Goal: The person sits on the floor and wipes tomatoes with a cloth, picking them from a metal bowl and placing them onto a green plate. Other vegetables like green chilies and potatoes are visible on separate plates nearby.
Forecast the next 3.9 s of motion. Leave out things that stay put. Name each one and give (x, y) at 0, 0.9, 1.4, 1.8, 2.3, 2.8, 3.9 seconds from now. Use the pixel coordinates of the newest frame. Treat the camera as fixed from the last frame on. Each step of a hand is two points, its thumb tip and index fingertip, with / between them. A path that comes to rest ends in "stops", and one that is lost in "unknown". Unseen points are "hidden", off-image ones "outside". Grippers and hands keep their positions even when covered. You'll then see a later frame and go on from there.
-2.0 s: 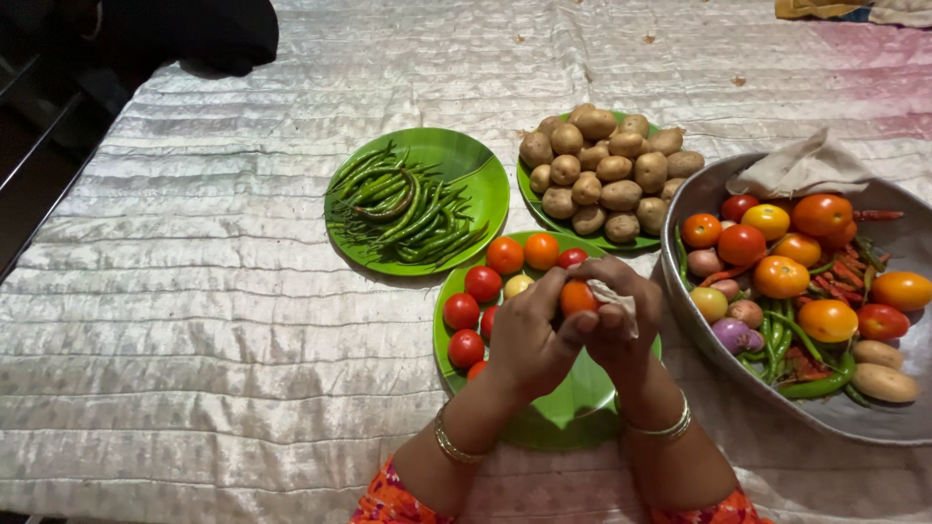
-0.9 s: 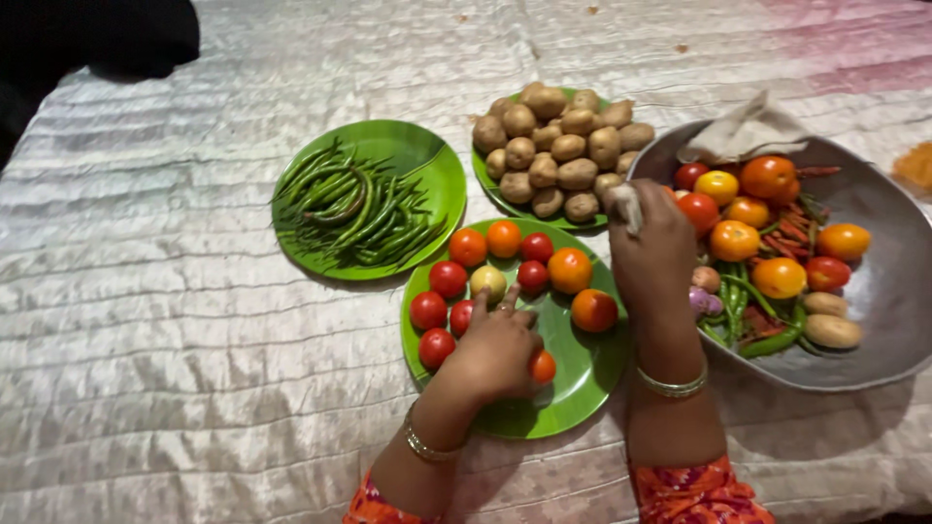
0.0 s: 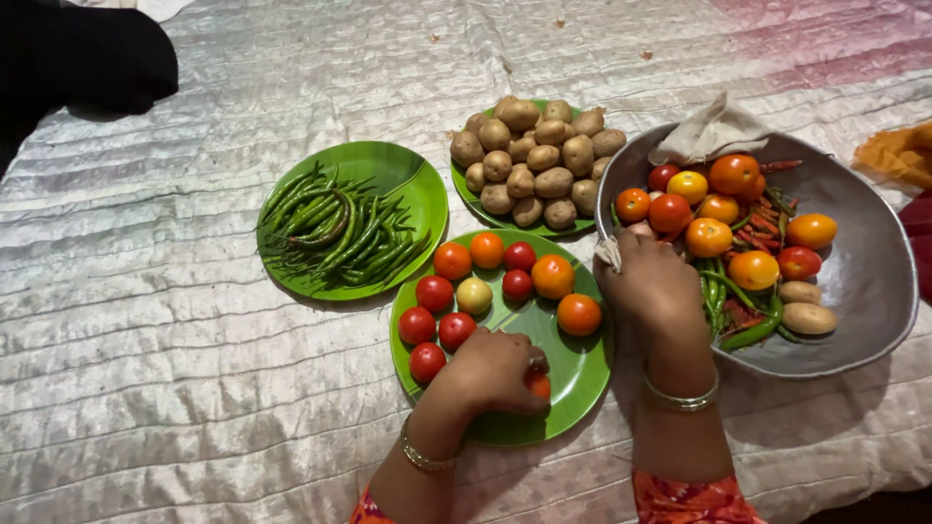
small white cloth: (609, 253) (635, 244) (646, 255) (645, 258) (641, 229) (511, 316) (497, 302)
red tomato: (536, 386) (501, 412) stops
left hand: (541, 406)/(536, 372) (553, 383)/(526, 377) (553, 371)/(544, 349) (553, 366)/(545, 343) (563, 344)/(554, 305) (473, 293)/(502, 272) (470, 287)/(511, 275)
right hand: (598, 261)/(620, 232) (628, 254)/(650, 262) (644, 259)/(659, 271) (644, 271)/(657, 283) (630, 249)/(652, 230) (488, 312)/(491, 278) (513, 298)/(506, 276)

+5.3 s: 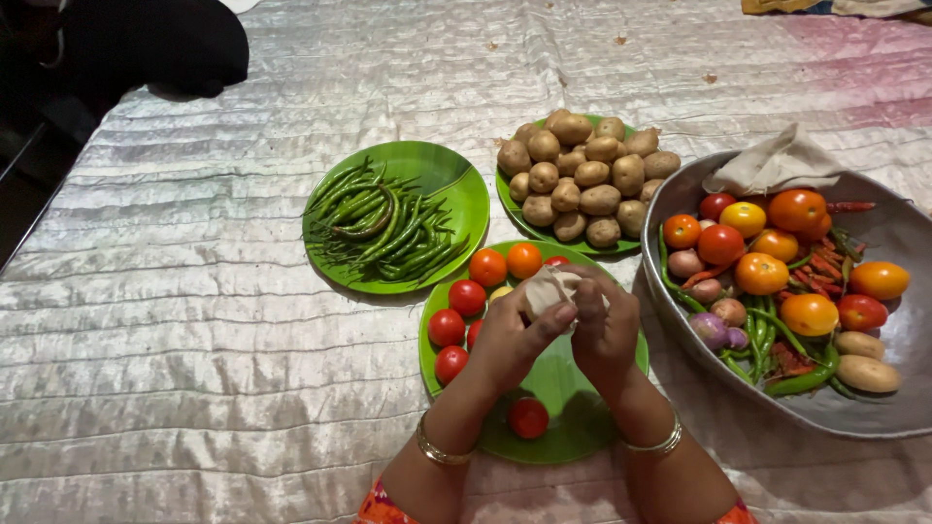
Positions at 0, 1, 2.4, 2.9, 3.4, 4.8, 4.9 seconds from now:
small white cloth: (548, 293) (569, 298) (552, 279) (564, 279) hidden (576, 340) (573, 340)
pale yellow-orange tomato: hidden (552, 311) (554, 313) (578, 311) (557, 308) (550, 321) (547, 321)
left hand: (569, 311)/(572, 292) (592, 338)/(558, 299) (521, 291)/(538, 302) (587, 342)/(556, 278) (583, 329)/(563, 280) (519, 288)/(556, 301) (514, 288)/(549, 296)
right hand: (585, 281)/(560, 271) (576, 271)/(582, 264) (524, 327)/(559, 288) (606, 324)/(580, 280) (592, 291)/(586, 283) (511, 351)/(563, 288) (508, 359)/(557, 287)

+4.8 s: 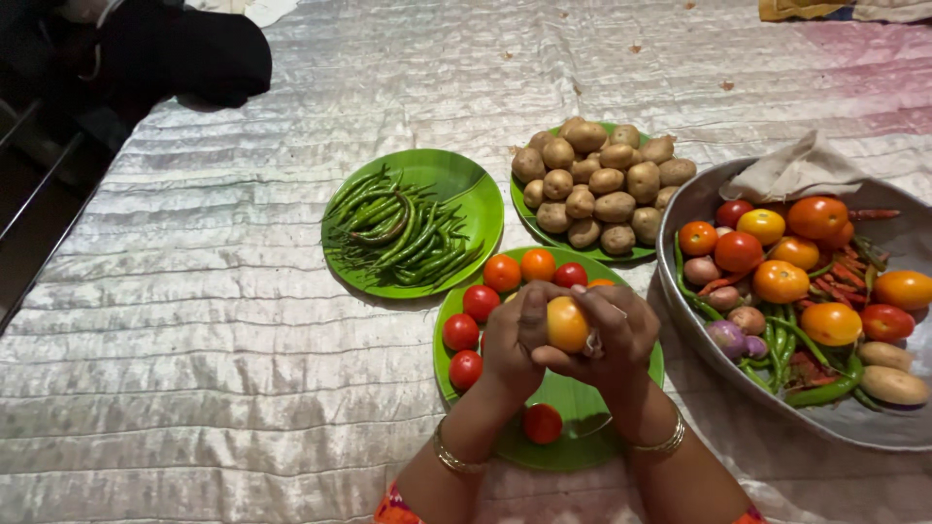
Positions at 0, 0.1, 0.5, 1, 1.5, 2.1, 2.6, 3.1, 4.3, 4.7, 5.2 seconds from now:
small white cloth: (593, 342) (590, 342) (578, 308) hidden hidden (768, 276) (765, 278) (778, 271) (780, 267) (762, 286) (701, 304)
pale yellow-orange tomato: (566, 323) (563, 323) (553, 307) (561, 300) (567, 310) (590, 334) (598, 407) (591, 426) (597, 428) (577, 438) (577, 438)
large orange tomato: (779, 281) (779, 281) (779, 281) (779, 281) (779, 281) (779, 281) (779, 281) (779, 281) (773, 275) (756, 294) (700, 287)
left hand: (535, 289)/(571, 304) (530, 290)/(564, 298) (536, 293)/(543, 280) (557, 289)/(557, 265) (611, 333)/(574, 270) (602, 359)/(599, 307) (587, 418)/(601, 395) (591, 453)/(553, 413) (597, 461)/(597, 395) (621, 449)/(613, 379) (605, 326)/(588, 273)
right hand: (527, 353)/(579, 290) (523, 360)/(573, 289) (533, 329)/(535, 276) (602, 278)/(554, 270) (610, 272)/(576, 278) (754, 257)/(763, 241) (765, 279)/(767, 243) (771, 279)/(789, 243) (759, 278)/(812, 240) (744, 306)/(774, 261) (656, 273)/(712, 241)

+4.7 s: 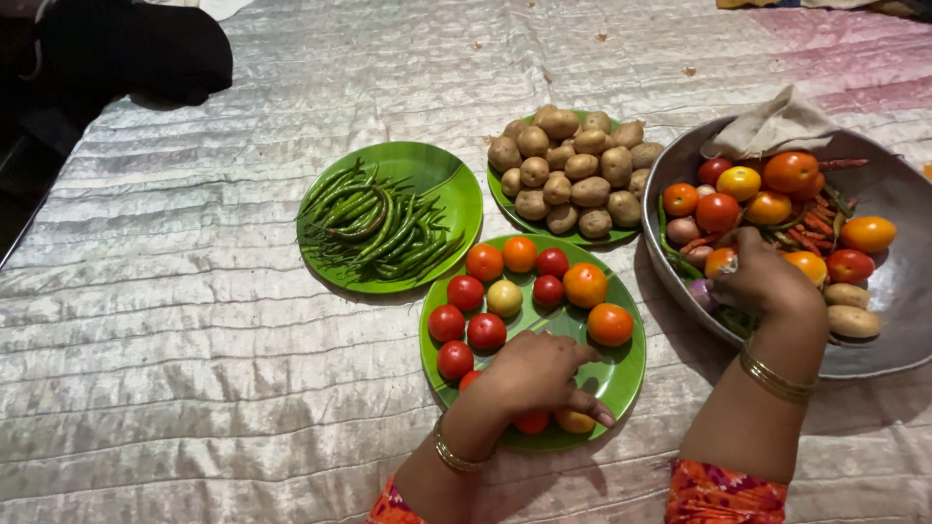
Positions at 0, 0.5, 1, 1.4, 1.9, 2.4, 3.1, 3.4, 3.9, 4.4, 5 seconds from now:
small white cloth: (728, 266) (673, 280) (636, 308) (609, 329) (554, 335) (622, 313) (568, 333) (618, 290) (650, 277) (617, 296) (606, 271)
large orange tomato: (722, 263) (670, 234) (563, 300) (565, 316) (527, 302) (536, 302) (530, 312) (548, 278) (548, 283) (552, 293) (548, 299)
left hand: (604, 428)/(593, 362) (584, 307)/(565, 258) (588, 331)/(556, 264) (599, 350)/(583, 286) (532, 319)/(504, 262) (592, 337)/(549, 278) (520, 289)/(531, 286) (571, 311)/(539, 314) (583, 316)/(545, 321) (584, 317)/(545, 317) (563, 301)/(541, 317)
right hand: (712, 286)/(737, 242) (629, 254)/(679, 220) (585, 302)/(565, 270) (630, 291)/(611, 281) (505, 350)/(526, 271) (597, 287)/(571, 279) (515, 340)/(521, 282) (586, 287)/(572, 255) (633, 250)/(601, 259) (601, 304)/(590, 258) (617, 268)/(572, 260)

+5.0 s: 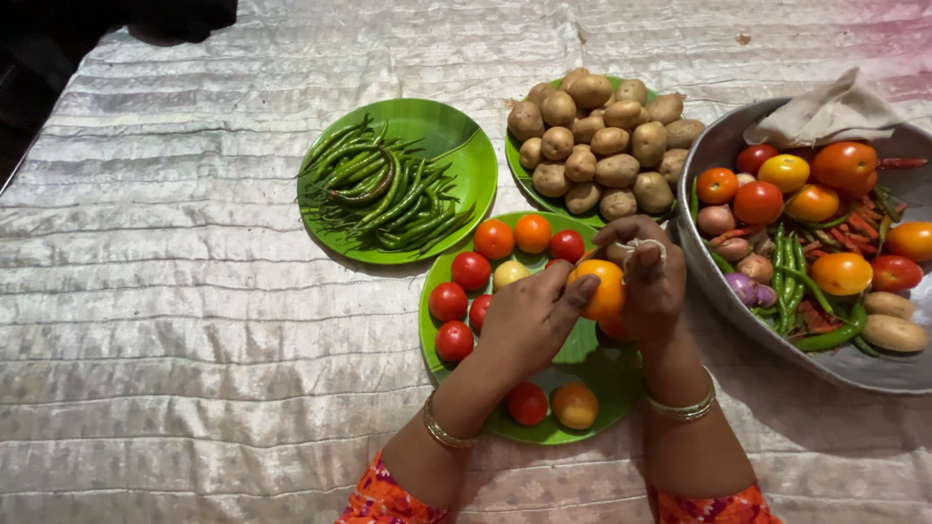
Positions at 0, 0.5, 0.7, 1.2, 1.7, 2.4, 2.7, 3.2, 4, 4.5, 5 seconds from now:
small white cloth: (642, 253) (618, 247) (612, 249) (631, 257) (663, 270) (585, 251) (632, 250) (757, 283) (639, 278) (640, 253) (632, 267)
large orange tomato: (597, 290) (581, 267) (573, 253) (606, 303) (648, 336) (556, 230) (598, 247) (711, 264) (591, 297) (595, 278) (594, 266)
left hand: (592, 282)/(565, 296) (614, 297)/(570, 234) (594, 289)/(560, 211) (626, 347)/(620, 259) (612, 362)/(663, 297) (559, 279)/(552, 211) (579, 292)/(586, 227) (614, 302)/(606, 244) (629, 344)/(590, 246) (587, 305)/(573, 216) (565, 265)/(554, 209)
right hand: (658, 251)/(604, 238) (634, 246)/(572, 227) (624, 253)/(562, 228) (645, 250)/(574, 210) (740, 219)/(641, 161) (568, 288)/(578, 199) (576, 282)/(603, 206) (650, 282)/(707, 247) (631, 278)/(603, 267) (643, 274)/(597, 247) (608, 301)/(601, 214)

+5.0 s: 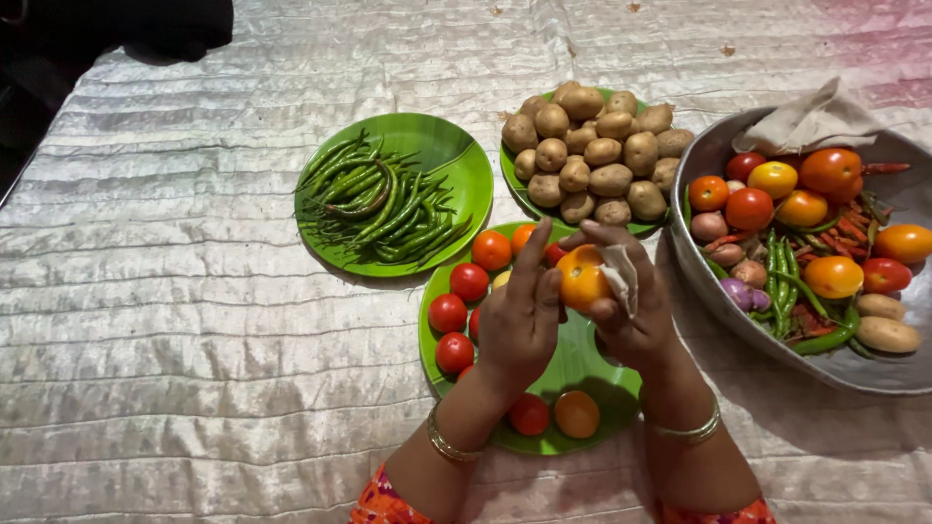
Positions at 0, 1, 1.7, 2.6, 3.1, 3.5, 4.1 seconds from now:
small white cloth: (620, 277) (608, 260) (531, 309) (598, 304) (600, 291) (572, 299) (570, 315)
large orange tomato: (584, 277) (599, 315) (532, 252) (589, 347) (575, 305) (535, 281) (543, 296)
left hand: (556, 276)/(544, 221) (606, 333)/(586, 281) (504, 277)/(539, 249) (578, 318)/(603, 312) (550, 294)/(571, 255) (526, 275)/(523, 246) (521, 271)/(535, 247)
right hand: (598, 310)/(589, 225) (657, 272)/(592, 202) (549, 350)/(517, 270) (615, 313)/(559, 282) (578, 327)/(558, 254) (530, 316)/(541, 256) (523, 322)/(545, 268)

